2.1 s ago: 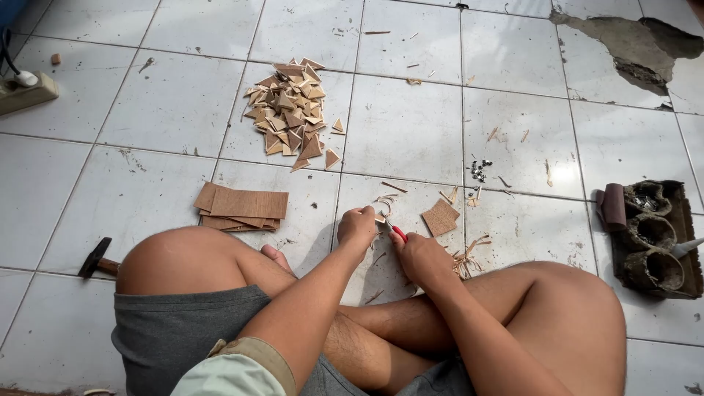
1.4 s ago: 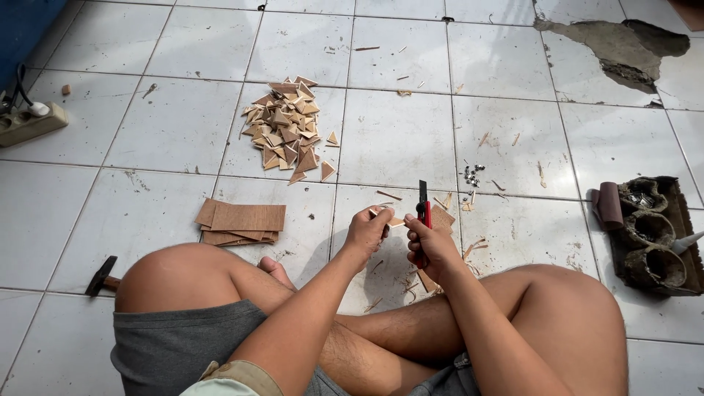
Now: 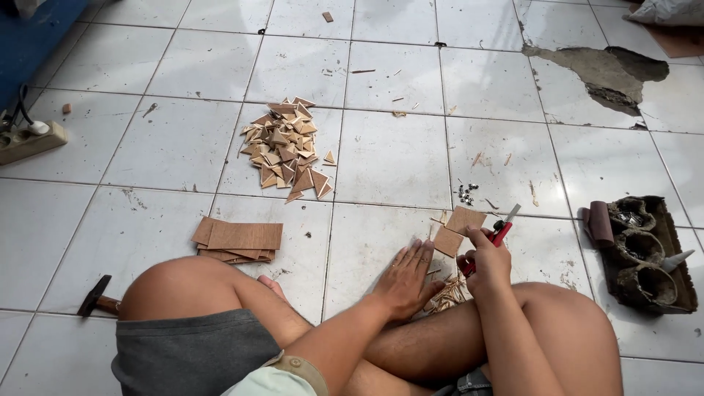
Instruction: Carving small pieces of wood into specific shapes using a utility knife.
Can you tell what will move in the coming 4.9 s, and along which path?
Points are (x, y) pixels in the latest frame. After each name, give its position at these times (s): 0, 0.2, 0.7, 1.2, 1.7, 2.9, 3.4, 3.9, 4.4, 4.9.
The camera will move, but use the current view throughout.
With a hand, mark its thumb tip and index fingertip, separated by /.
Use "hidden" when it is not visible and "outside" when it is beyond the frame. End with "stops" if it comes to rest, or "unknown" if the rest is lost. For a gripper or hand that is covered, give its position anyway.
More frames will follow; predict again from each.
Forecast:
red utility knife: (498, 234) (468, 230) (418, 228) (398, 219) (380, 215) (413, 247) (428, 223) (411, 221) (388, 214) (396, 245)
thin brown plywood piece: (465, 220) (436, 225) (387, 234) (377, 219) (372, 214) (382, 230) (392, 237) (384, 217) (391, 214) (388, 221)
brown plywood square: (448, 242) (495, 251) stops
left hand: (445, 281)/(430, 246) (415, 264)/(405, 234) (374, 237)/(372, 227) (362, 232)/(368, 227) (359, 225)/(367, 229) (374, 237)/(367, 230) (400, 256)/(388, 222) (370, 226)/(374, 203) (371, 225)/(374, 223) (378, 230)/(371, 226)
right hand: (469, 227)/(482, 230) (444, 230)/(453, 231) (401, 231)/(404, 240) (393, 221)/(389, 238) (379, 221)/(387, 230) (408, 256)/(409, 273) (423, 227)/(415, 238) (406, 224)/(402, 237) (387, 219)/(394, 228) (396, 254)/(404, 265)

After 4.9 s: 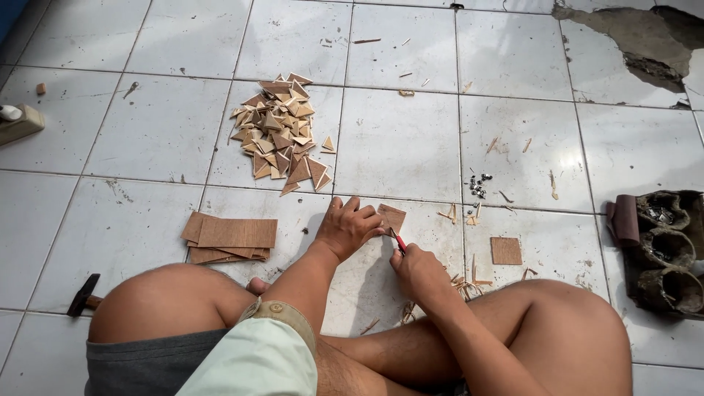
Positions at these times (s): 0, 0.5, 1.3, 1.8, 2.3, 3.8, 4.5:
red utility knife: (399, 243) (435, 243) (419, 222) (417, 218) (399, 238) (390, 265) (389, 265)
thin brown plywood piece: (391, 219) (385, 222) (386, 238) (381, 218) (367, 231) (365, 236) (365, 238)
left hand: (380, 227)/(372, 224) (378, 220)/(375, 217) (381, 235)/(379, 237) (377, 218)/(371, 210) (361, 226)/(369, 240) (357, 234)/(366, 243) (358, 233)/(366, 244)
right hand: (399, 254)/(407, 264) (418, 249)/(426, 255) (404, 242)/(411, 240) (392, 231)/(398, 231) (392, 248)/(395, 247) (389, 276)/(399, 277) (387, 275)/(398, 277)

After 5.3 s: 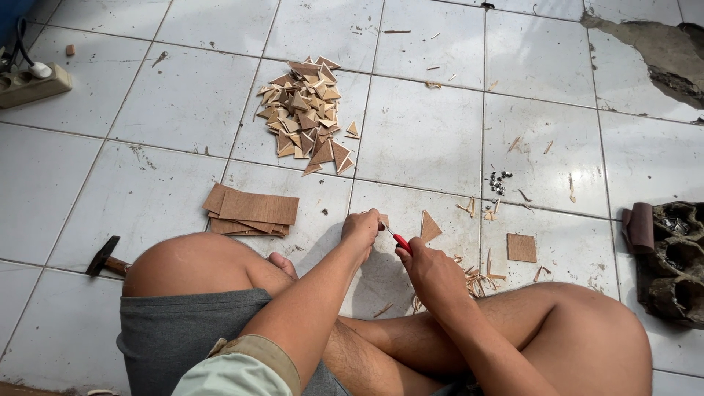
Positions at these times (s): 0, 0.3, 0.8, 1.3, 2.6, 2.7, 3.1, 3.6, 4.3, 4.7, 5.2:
red utility knife: (401, 242) (403, 243) (402, 241) (402, 235) (442, 227) (444, 227) (418, 247) (413, 260) (406, 250) (408, 237) (439, 212)
thin brown plywood piece: (383, 221) (383, 221) (384, 220) (386, 220) (411, 227) (402, 217) (385, 230) (388, 231) (391, 229) (391, 229) (410, 225)
left hand: (377, 217)/(382, 227) (377, 219)/(381, 227) (377, 218)/(382, 228) (378, 221)/(384, 229) (409, 230)/(407, 240) (399, 219)/(396, 231) (377, 220)/(377, 234) (378, 219)/(385, 236) (377, 224)/(385, 236) (379, 221)/(388, 233) (409, 210)/(405, 228)
right hand: (402, 248)/(412, 260) (406, 250)/(414, 261) (402, 247)/(413, 259) (401, 240)/(412, 253) (425, 230)/(424, 241) (425, 231)/(424, 243) (413, 248)/(417, 261) (409, 263)/(422, 278) (403, 255)/(413, 268) (407, 239)/(414, 265) (423, 217)/(426, 222)

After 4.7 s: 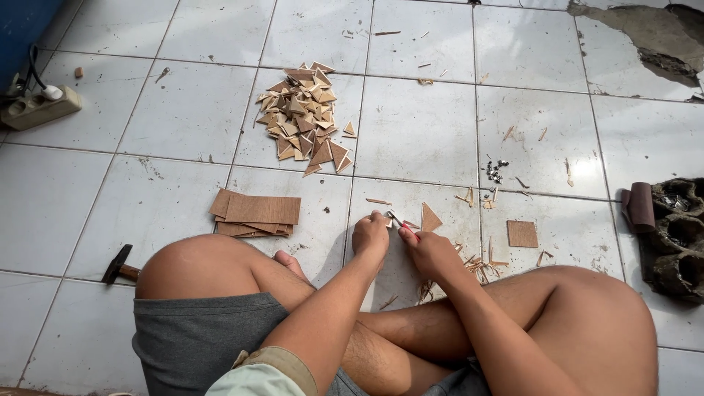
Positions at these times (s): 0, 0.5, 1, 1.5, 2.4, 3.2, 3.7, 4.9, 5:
red utility knife: (405, 227) (433, 201) (438, 195) (450, 198) (404, 219) (409, 219) stops
thin brown plywood piece: (388, 221) (406, 214) (402, 204) (395, 201) (387, 201) (391, 202) stops
left hand: (376, 213)/(386, 225) (403, 200)/(401, 217) (410, 209)/(406, 212) (391, 207)/(396, 204) (382, 205)/(384, 208) (385, 207)/(385, 208) stops
right hand: (403, 228)/(413, 254) (417, 206)/(421, 212) (422, 204)/(423, 209) (436, 204)/(437, 211) (403, 219)/(407, 239) (410, 221)/(416, 244) stops

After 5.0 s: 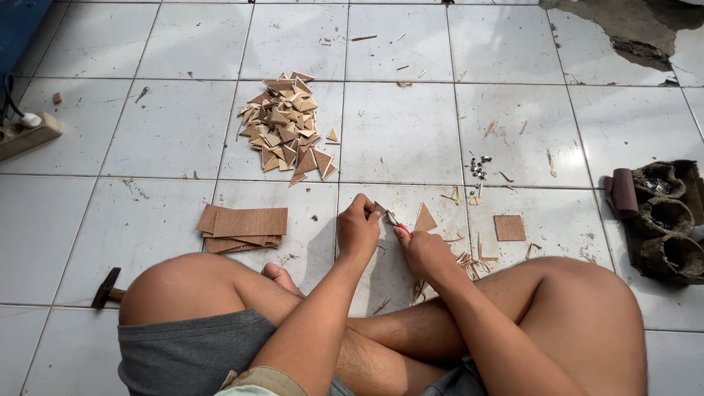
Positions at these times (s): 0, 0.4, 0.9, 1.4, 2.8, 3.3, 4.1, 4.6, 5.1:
red utility knife: (399, 227) (429, 201) (424, 210) (485, 193) (383, 231) (389, 232) (415, 229) (437, 233) (425, 222)
brown plywood triangle: (425, 219) (422, 220) (419, 222) (460, 199) (367, 216) (369, 220) (372, 218) (388, 214) (388, 211)
heap of wood shavings: (460, 267) (460, 267) (460, 267) (451, 285) (454, 275) stops
left hand: (376, 215)/(373, 216) (394, 212)/(388, 207) (342, 182)/(331, 175) (444, 263)/(439, 237) (359, 221)/(356, 227) (361, 224)/(361, 231) (368, 225)/(368, 234) (383, 223)/(388, 217) (384, 237)/(385, 228)
right hand: (398, 228)/(410, 252) (404, 203)/(407, 213) (415, 233)/(431, 211) (463, 203)/(467, 200) (379, 231)/(388, 250) (383, 235)/(401, 253) (423, 211)/(404, 238) (430, 214)/(431, 216) (408, 209)/(411, 219)

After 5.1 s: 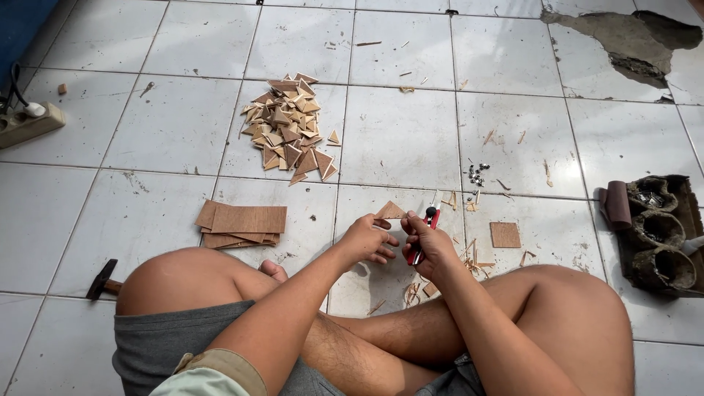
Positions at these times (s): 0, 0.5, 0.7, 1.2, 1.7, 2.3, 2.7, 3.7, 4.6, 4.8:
red utility knife: (427, 224) (399, 221) (391, 233) (390, 245) (389, 245) (390, 242) (389, 243) (375, 231) (389, 249) (391, 244)
brown plywood triangle: (391, 211) (374, 216) (366, 216) (363, 220) (362, 221) (362, 220) (362, 221) stops
left hand: (386, 238)/(386, 229) (370, 209)/(373, 225) (356, 212)/(363, 224) (355, 217)/(361, 226) (355, 218)/(361, 226) stops
right hand: (410, 211)/(412, 220) (388, 221)/(389, 235) (387, 233)/(391, 248) (386, 245)/(395, 260) (387, 246)/(396, 258) (385, 243)/(397, 256) (384, 244)/(396, 259) (372, 231)/(386, 247) (382, 248)/(394, 268) (385, 245)/(397, 265)

